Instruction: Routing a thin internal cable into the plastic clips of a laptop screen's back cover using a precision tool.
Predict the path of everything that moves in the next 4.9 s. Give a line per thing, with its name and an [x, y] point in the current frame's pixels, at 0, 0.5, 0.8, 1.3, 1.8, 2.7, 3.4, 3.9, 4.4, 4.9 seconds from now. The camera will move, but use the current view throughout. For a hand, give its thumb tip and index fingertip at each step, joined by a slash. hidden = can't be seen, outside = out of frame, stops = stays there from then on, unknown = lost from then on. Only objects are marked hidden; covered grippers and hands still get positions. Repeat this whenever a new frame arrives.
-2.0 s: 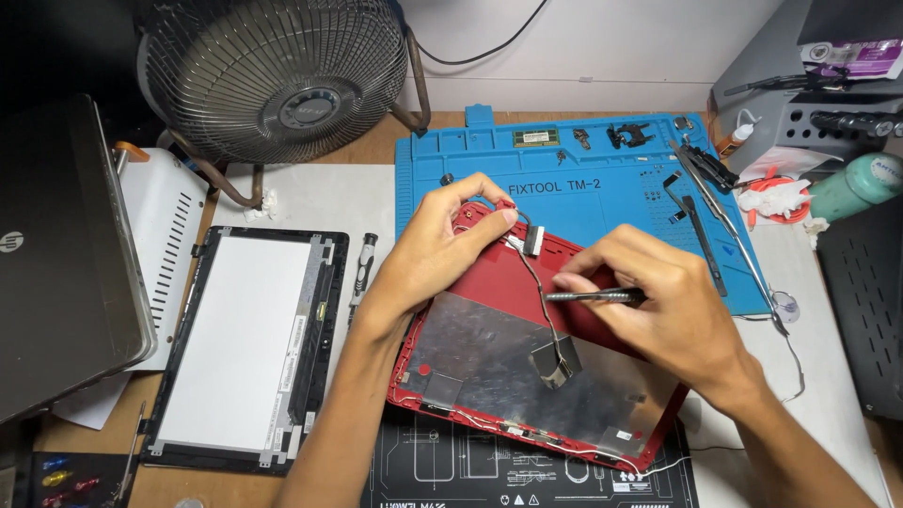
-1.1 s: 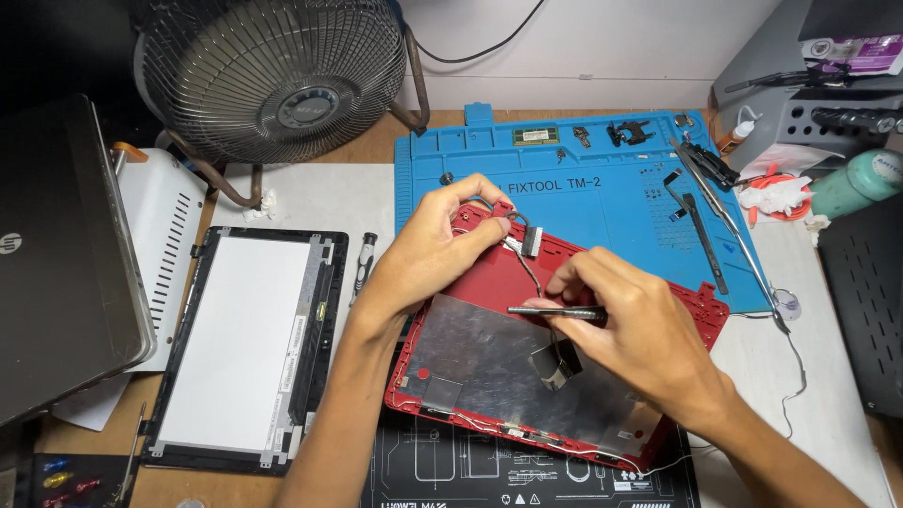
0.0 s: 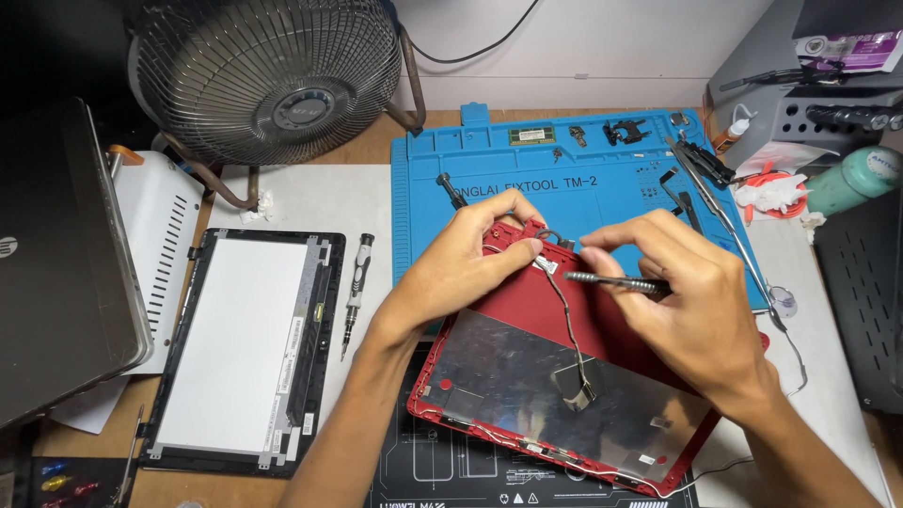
red laptop screen back cover: [576, 360] [569, 360] [572, 360] [570, 361] [572, 361] [562, 363] [536, 366] [538, 367] [531, 368] [531, 371]
slim metal precision tool: [621, 282] [569, 310] [571, 314] [580, 298] [571, 312] [559, 324] [544, 344] [550, 342] [545, 334] [534, 351]
thin white antenna wire: [672, 491] [672, 491] [672, 492] [671, 491] [672, 494] [670, 489] [652, 469] stops
display cable with flat connector: [564, 303] [556, 290] [559, 279] [555, 251] [544, 260] [524, 264] [498, 287] [504, 286] [501, 284] [497, 287]
left hand: [538, 239]/[539, 240] [525, 245]/[531, 239] [524, 252]/[530, 242] [518, 252]/[521, 245] [516, 257]/[515, 243] [521, 253]/[502, 248] [474, 286]/[505, 276] [481, 281]/[500, 289] [471, 283]/[490, 290] [472, 289]/[484, 291]
right hand: [589, 257]/[588, 253] [571, 318]/[576, 309] [566, 300]/[571, 295] [581, 264]/[561, 251] [575, 300]/[550, 262] [575, 318]/[536, 272] [578, 308]/[515, 292] [572, 302]/[529, 289] [574, 296]/[526, 283] [560, 340]/[518, 296]

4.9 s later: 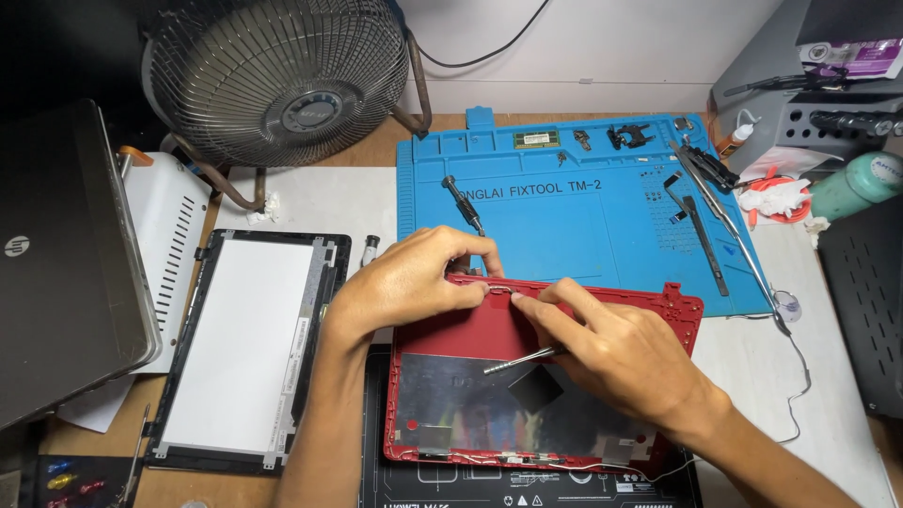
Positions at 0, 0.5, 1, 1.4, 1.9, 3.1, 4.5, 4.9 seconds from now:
red laptop screen back cover: [536, 374] [537, 378] [532, 379] [536, 377] [532, 374] [522, 344] [531, 353] [535, 355]
slim metal precision tool: [539, 354] [554, 357] [553, 341] [559, 336] [562, 329] [553, 317] [565, 334] [554, 341]
thin white antenna wire: [657, 478] [658, 476] [663, 480] [668, 482] [665, 480] [640, 453] [644, 454] [646, 456]
display cable with flat connector: [502, 289] [501, 301] [509, 303] [518, 298] [521, 293] [515, 271] [524, 289] [526, 290]
left hand: [478, 291]/[490, 293] [455, 298]/[477, 298] [495, 296]/[491, 298] [507, 293]/[513, 305] [496, 295]/[497, 303] [496, 271]/[500, 279] [512, 289]/[514, 302] [518, 293]/[519, 303]
right hand: [565, 343]/[523, 299] [581, 345]/[526, 308] [571, 333]/[525, 302] [574, 324]/[531, 298] [589, 313]/[545, 290] [586, 285]/[537, 269] [541, 301]/[552, 286] [583, 292]/[550, 290]

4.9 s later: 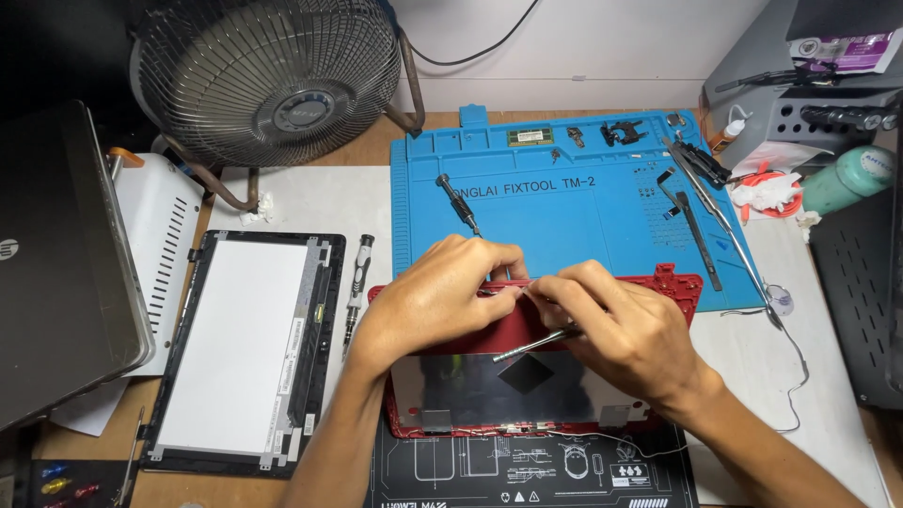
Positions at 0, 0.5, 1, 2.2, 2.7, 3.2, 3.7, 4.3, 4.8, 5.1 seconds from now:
red laptop screen back cover: [529, 353] [523, 352] [519, 353] [528, 296] [520, 337] [508, 334] [556, 351] [617, 324] [618, 327] [617, 319]
slim metal precision tool: [547, 339] [558, 342] [552, 330] [678, 269] [717, 269] [658, 280] [644, 289] [712, 227] stops
thin white antenna wire: [639, 452] [637, 450] [637, 449] [644, 322] [681, 216] [577, 182] [569, 186] [573, 162] [566, 168] [557, 172]
display cable with flat connector: [519, 288] [520, 285] [530, 279] [475, 223] [424, 312] [430, 396] [485, 426] [571, 422] [577, 438] [578, 425]
left hand: [511, 291]/[513, 301] [501, 279]/[516, 286] [516, 277]/[522, 286] [486, 217]/[483, 226] [447, 270]/[452, 268] [416, 347]/[422, 332] [461, 386]/[457, 370] [446, 380]/[461, 397] [538, 270]/[550, 167] [538, 186]/[513, 211]
right hand: [575, 289]/[543, 288] [598, 305]/[569, 310] [609, 288]/[548, 284] [660, 245]/[634, 244] [680, 248]/[695, 278] [630, 292]/[650, 306] [625, 310]/[624, 296] [670, 246]/[655, 246] [674, 257]/[656, 257] [671, 254]/[654, 251]

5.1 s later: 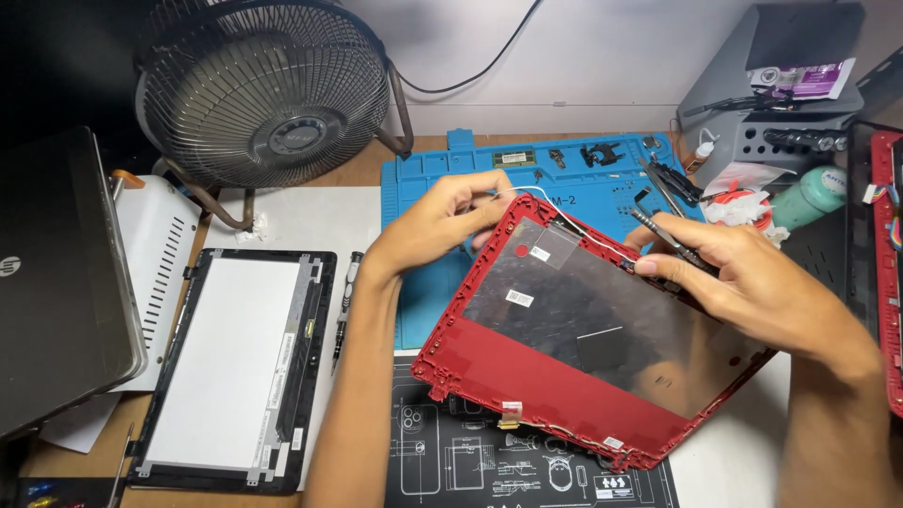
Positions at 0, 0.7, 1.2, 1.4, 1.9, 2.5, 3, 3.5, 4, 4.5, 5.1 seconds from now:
red laptop screen back cover: [593, 327] [588, 325] [562, 355] [562, 357] [577, 382] [558, 367] [541, 296] [530, 239] [485, 222] [481, 206] [494, 219]
slim metal precision tool: [674, 244] [651, 233] [617, 256] [612, 261] [592, 288] [682, 236] [698, 189] [676, 192] [542, 228] [522, 277] [512, 298]
thin white antenna wire: [529, 189] [459, 257] [451, 298] [445, 312] [488, 372] [428, 406] [478, 434] [522, 401] [503, 407] [498, 407] [506, 411]
display cable with flat connector: [557, 430] [552, 415] [560, 446] [559, 447] [593, 464] [617, 431] [609, 250] [567, 173] [548, 165] [563, 167] [577, 184]
left hand: [512, 202]/[490, 225] [436, 269]/[431, 279] [526, 269]/[513, 264] [534, 261]/[525, 275] [568, 328]/[529, 316] [501, 317]/[491, 316] [469, 334]/[440, 289] [502, 302]/[466, 237] [441, 249]/[407, 241] [415, 257]/[400, 235] [417, 281]/[414, 262]
right hand: [639, 264]/[626, 262] [623, 248]/[634, 265] [588, 273]/[581, 277] [584, 279]/[569, 276] [582, 304]/[571, 308] [645, 235]/[661, 257] [695, 209]/[669, 201] [671, 221]/[652, 198] [549, 251]/[526, 254] [504, 282]/[503, 271] [490, 306]/[497, 293]

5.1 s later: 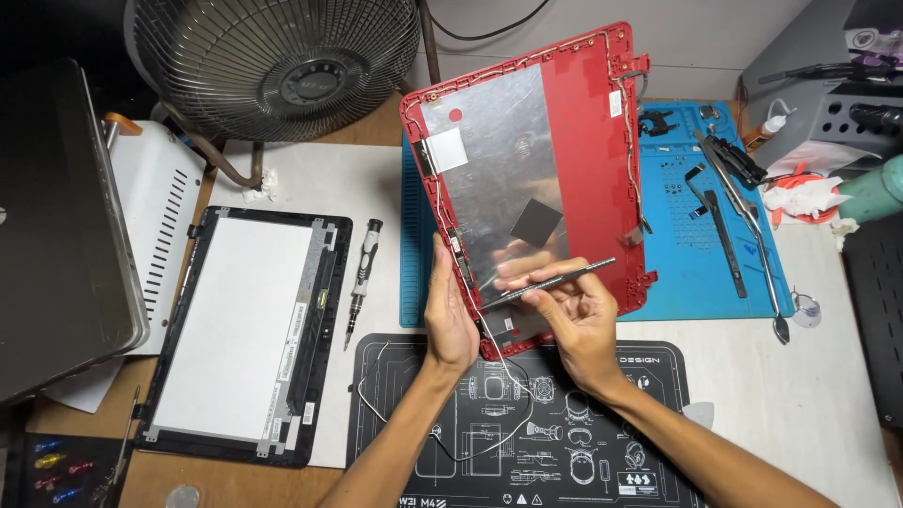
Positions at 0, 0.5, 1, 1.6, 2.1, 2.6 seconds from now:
red laptop screen back cover: [529, 190] [529, 193] [520, 207] [534, 193] [534, 192] [526, 195]
display cable with flat connector: [631, 155] [634, 153] [609, 155] [632, 160] [633, 159] [625, 157]
left hand: [441, 255]/[436, 232] [458, 257]/[441, 219] [479, 287]/[454, 217] [458, 289]/[467, 219] [466, 317]/[470, 228] [457, 293]/[460, 236]

